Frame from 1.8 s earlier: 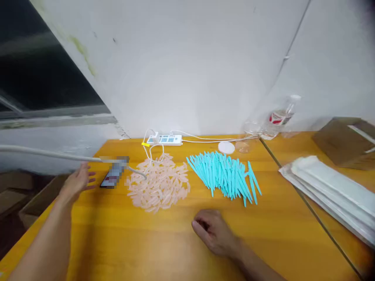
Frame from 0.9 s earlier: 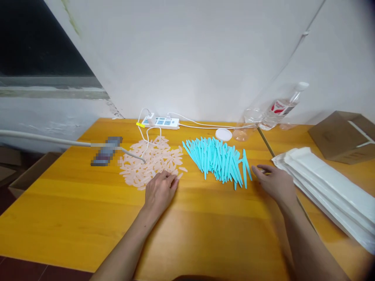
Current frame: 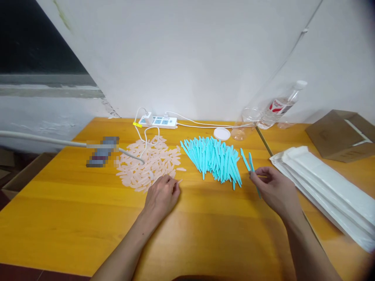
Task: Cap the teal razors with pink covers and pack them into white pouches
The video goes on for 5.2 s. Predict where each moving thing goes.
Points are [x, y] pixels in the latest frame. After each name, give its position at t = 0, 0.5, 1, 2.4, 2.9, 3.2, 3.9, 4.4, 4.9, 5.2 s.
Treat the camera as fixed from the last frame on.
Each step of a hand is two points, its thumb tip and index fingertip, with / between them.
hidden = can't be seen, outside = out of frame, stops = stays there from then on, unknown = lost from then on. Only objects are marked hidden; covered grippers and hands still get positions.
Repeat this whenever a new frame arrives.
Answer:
teal razor: [254, 173] [209, 203] [208, 207] [211, 220] stops
teal razor: [246, 162] [246, 162] [246, 162] [256, 160] [216, 190] [210, 195] [212, 202] [209, 212] [212, 216] [212, 216]
teal razor: hidden hidden hidden hidden hidden hidden hidden hidden [237, 173] [248, 165]
pink razor cover: [179, 182] [182, 187] [185, 201] [194, 219] stops
pink razor cover: [181, 169] [181, 169] [181, 169] [181, 169] [187, 182] [189, 193] [196, 200] [194, 210] stops
left hand: [176, 184]/[177, 186] [184, 189]/[184, 187] [181, 198]/[181, 200] [190, 202]/[188, 197] [186, 182]/[187, 183] [187, 192]/[189, 195] [193, 199]/[194, 206] [197, 216]/[200, 203] [200, 223]/[206, 210] [180, 201]/[184, 192]
right hand: [249, 173]/[253, 177] [216, 208]/[207, 203] [219, 211]/[207, 209] [256, 165]/[257, 166] [220, 195]/[219, 195] [215, 200]/[215, 199] [215, 207]/[213, 206] [216, 208]/[213, 209] [236, 168]/[237, 172] [249, 168]/[250, 171]

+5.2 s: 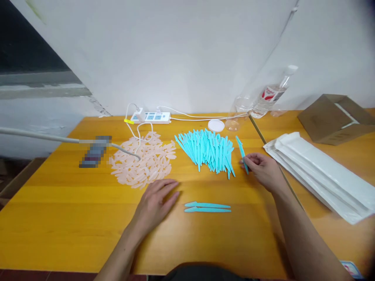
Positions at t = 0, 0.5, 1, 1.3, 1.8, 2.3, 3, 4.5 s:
teal razor: [242, 155] [209, 189] [209, 186] [209, 186] [209, 186] [209, 185] [209, 186] [208, 201]
pink razor cover: hidden hidden hidden hidden hidden [183, 188] [183, 187] [191, 199]
left hand: [177, 194]/[180, 185] [171, 174]/[170, 173] [171, 175]/[172, 176] [167, 179]/[170, 180] [169, 179]/[171, 180] [179, 188]/[179, 184] [180, 188]/[180, 196] [184, 199]/[186, 181]
right hand: [243, 157]/[245, 161] [214, 187]/[216, 194] [215, 185]/[214, 191] [215, 185]/[214, 191] [214, 184]/[213, 190] [215, 184]/[213, 190] [215, 184]/[214, 191] [238, 159]/[239, 163]

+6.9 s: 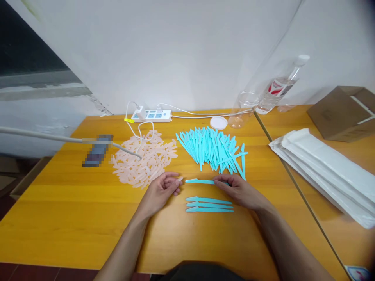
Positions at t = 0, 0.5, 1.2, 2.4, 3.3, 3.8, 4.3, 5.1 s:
teal razor: [207, 182] [208, 183] [210, 194] [207, 199] stops
teal razor: hidden hidden hidden [204, 185] [206, 185] [206, 186] [207, 188] [208, 194]
pink razor cover: [181, 180] [189, 183] hidden [189, 197] stops
left hand: [181, 182]/[181, 177] [187, 183]/[187, 183] [201, 206]/[206, 189] [165, 174]/[166, 175] [175, 186]/[176, 190] [183, 185]/[181, 186] [185, 188]/[184, 190] [205, 219]/[213, 201]
right hand: [215, 181]/[214, 189] [214, 183]/[213, 190] [220, 185]/[221, 193] [206, 188]/[201, 187] [207, 188]/[204, 190] [206, 189]/[203, 190] [206, 191]/[200, 190] [236, 160]/[239, 169]

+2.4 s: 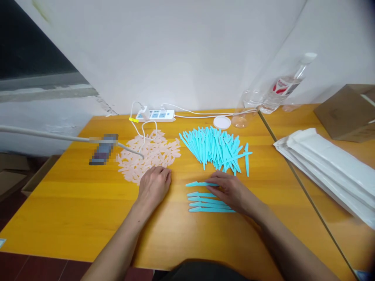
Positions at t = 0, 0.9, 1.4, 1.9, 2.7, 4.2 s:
teal razor: [207, 184] [211, 184] [211, 185] [212, 187] [212, 193] [208, 196]
teal razor: [238, 157] [238, 157] [238, 157] [238, 157] [239, 157] [213, 182]
pink razor cover: hidden hidden [188, 184] [193, 186] hidden [191, 192]
left hand: [169, 173]/[169, 174] [179, 184]/[180, 188] [187, 184]/[185, 185] [189, 186]/[188, 188] [209, 217]/[216, 200] [175, 177]/[177, 177]
right hand: [210, 187]/[204, 186] [210, 187]/[207, 188] [210, 188]/[207, 189] [209, 189]/[204, 188] [240, 159]/[243, 169] [214, 182]/[228, 190]

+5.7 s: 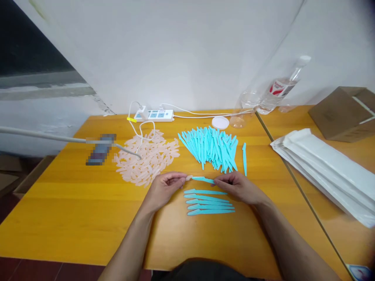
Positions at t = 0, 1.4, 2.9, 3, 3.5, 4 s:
teal razor: [211, 181] [208, 194] [205, 193] stops
teal razor: [245, 159] [245, 160] [212, 181] [210, 182] [208, 185] [206, 188]
pink razor cover: [188, 178] hidden [188, 193] stops
pink razor cover: hidden hidden [186, 177] [188, 179] [193, 185] [190, 188]
left hand: [186, 179]/[188, 177] [203, 222]/[213, 204] [184, 175]/[181, 176] [185, 177]/[182, 179] [191, 184]/[190, 186] [187, 196]/[191, 188]
right hand: [215, 182]/[218, 194] [246, 159]/[250, 161] [214, 182]/[213, 185] [214, 183]/[212, 185] [206, 186]/[206, 188] [208, 195]/[206, 188]

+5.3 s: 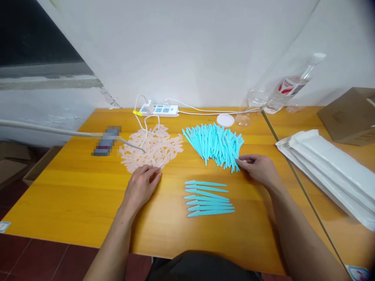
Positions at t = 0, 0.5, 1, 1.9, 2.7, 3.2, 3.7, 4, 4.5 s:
teal razor: [236, 156] [238, 156] [232, 154] [214, 165] [210, 170] [209, 174] [208, 180] [206, 176] [205, 177]
pink razor cover: [161, 168] [159, 169] [174, 167] [175, 168] [184, 167] [190, 172] [192, 179] stops
left hand: [159, 174]/[161, 171] [158, 172]/[159, 171] [171, 168]/[171, 169] [175, 171]/[178, 169] [181, 170]/[186, 164] [187, 171]/[188, 174] [190, 178]/[193, 179] [190, 186]/[193, 177] [191, 199]/[194, 177]
right hand: [236, 160]/[238, 161] [238, 158]/[241, 161] [238, 160]/[239, 160] [226, 167]/[222, 168] [221, 173]/[219, 182] [220, 176]/[217, 185] [214, 178]/[214, 183] [212, 184]/[211, 185] [215, 180]/[221, 182]

